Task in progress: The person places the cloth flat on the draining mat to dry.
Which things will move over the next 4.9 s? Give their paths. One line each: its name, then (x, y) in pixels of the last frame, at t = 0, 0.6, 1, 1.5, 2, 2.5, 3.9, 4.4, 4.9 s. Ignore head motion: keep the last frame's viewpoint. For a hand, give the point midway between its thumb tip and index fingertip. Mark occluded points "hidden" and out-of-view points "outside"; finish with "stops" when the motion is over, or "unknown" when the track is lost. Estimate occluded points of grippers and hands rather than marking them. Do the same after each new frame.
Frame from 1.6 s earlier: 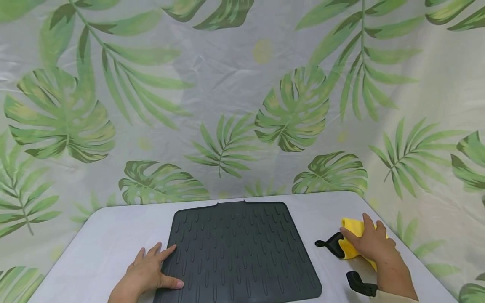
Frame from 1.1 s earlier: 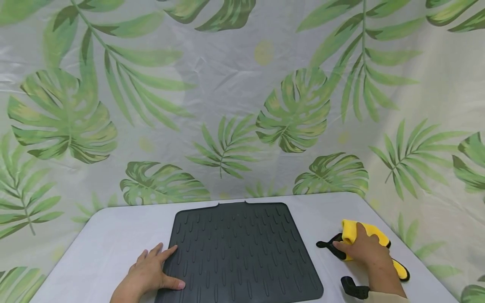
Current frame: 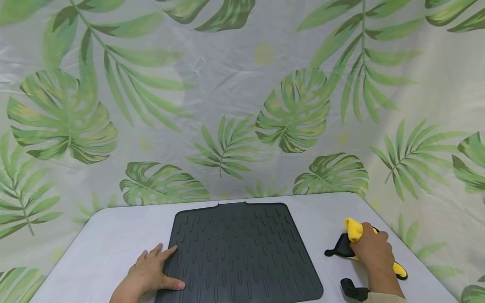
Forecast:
yellow cloth with black trim: (358, 240) (362, 232) (361, 223) (355, 216) (352, 215) (345, 213) (324, 213) (313, 216) (304, 218)
right hand: (358, 233) (369, 224) (367, 213) (358, 206) (357, 203) (350, 202) (328, 204) (317, 207) (307, 209)

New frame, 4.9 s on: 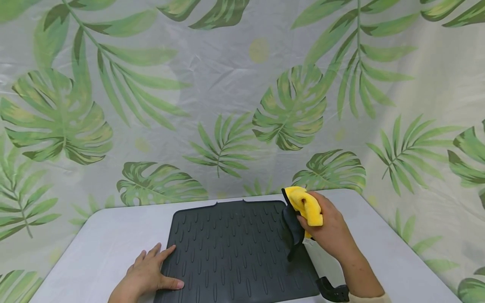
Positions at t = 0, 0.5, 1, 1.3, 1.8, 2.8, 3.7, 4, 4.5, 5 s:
yellow cloth with black trim: (300, 215) (291, 218) (285, 219) (279, 221) (269, 224) (249, 230) (240, 239) (236, 245) (234, 252) (235, 253)
right hand: (305, 206) (297, 209) (290, 211) (285, 213) (273, 217) (251, 229) (245, 240) (240, 249) (237, 259) (252, 234)

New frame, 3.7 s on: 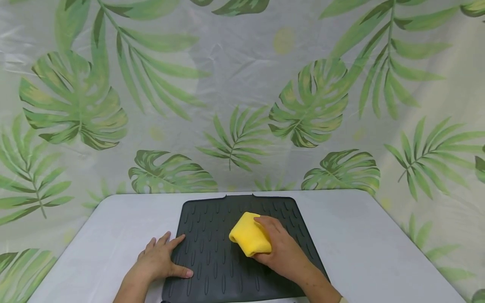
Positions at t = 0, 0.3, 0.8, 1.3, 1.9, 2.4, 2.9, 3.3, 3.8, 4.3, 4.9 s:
yellow cloth with black trim: (252, 235) (248, 241) (246, 247) (247, 249) (247, 249) (249, 250) (247, 252) (246, 247) (245, 245) (240, 255) (239, 261)
right hand: (256, 237) (251, 245) (248, 255) (265, 231) (279, 241) (279, 262) (275, 263) (273, 244) (272, 232) (261, 246) (251, 257)

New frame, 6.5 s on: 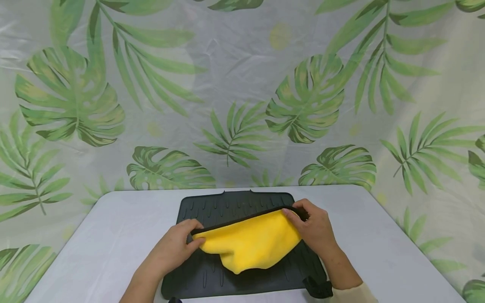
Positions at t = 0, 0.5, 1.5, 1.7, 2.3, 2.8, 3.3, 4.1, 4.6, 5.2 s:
yellow cloth with black trim: (250, 240) (248, 240) (248, 251) (249, 252) (249, 248) (246, 234) (244, 233) (243, 241) (243, 242) (242, 227)
left hand: (210, 235) (201, 219) (204, 244) (204, 257) (207, 248) (205, 224) (200, 223) (202, 238) (205, 228) (199, 207)
right hand: (290, 211) (295, 208) (291, 224) (297, 242) (296, 232) (294, 217) (294, 215) (288, 225) (288, 218) (288, 202)

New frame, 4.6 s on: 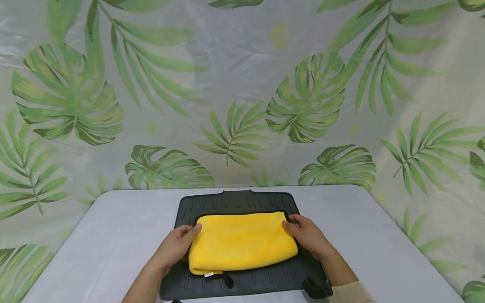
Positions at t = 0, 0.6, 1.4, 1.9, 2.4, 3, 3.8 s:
yellow cloth with black trim: (242, 242) (242, 227) (240, 226) (241, 227) (242, 235) (242, 240) (243, 242)
left hand: (204, 228) (199, 207) (203, 250) (194, 235) (195, 246) (196, 258) (215, 263)
right hand: (287, 218) (288, 202) (283, 230) (287, 212) (290, 226) (292, 241) (282, 258)

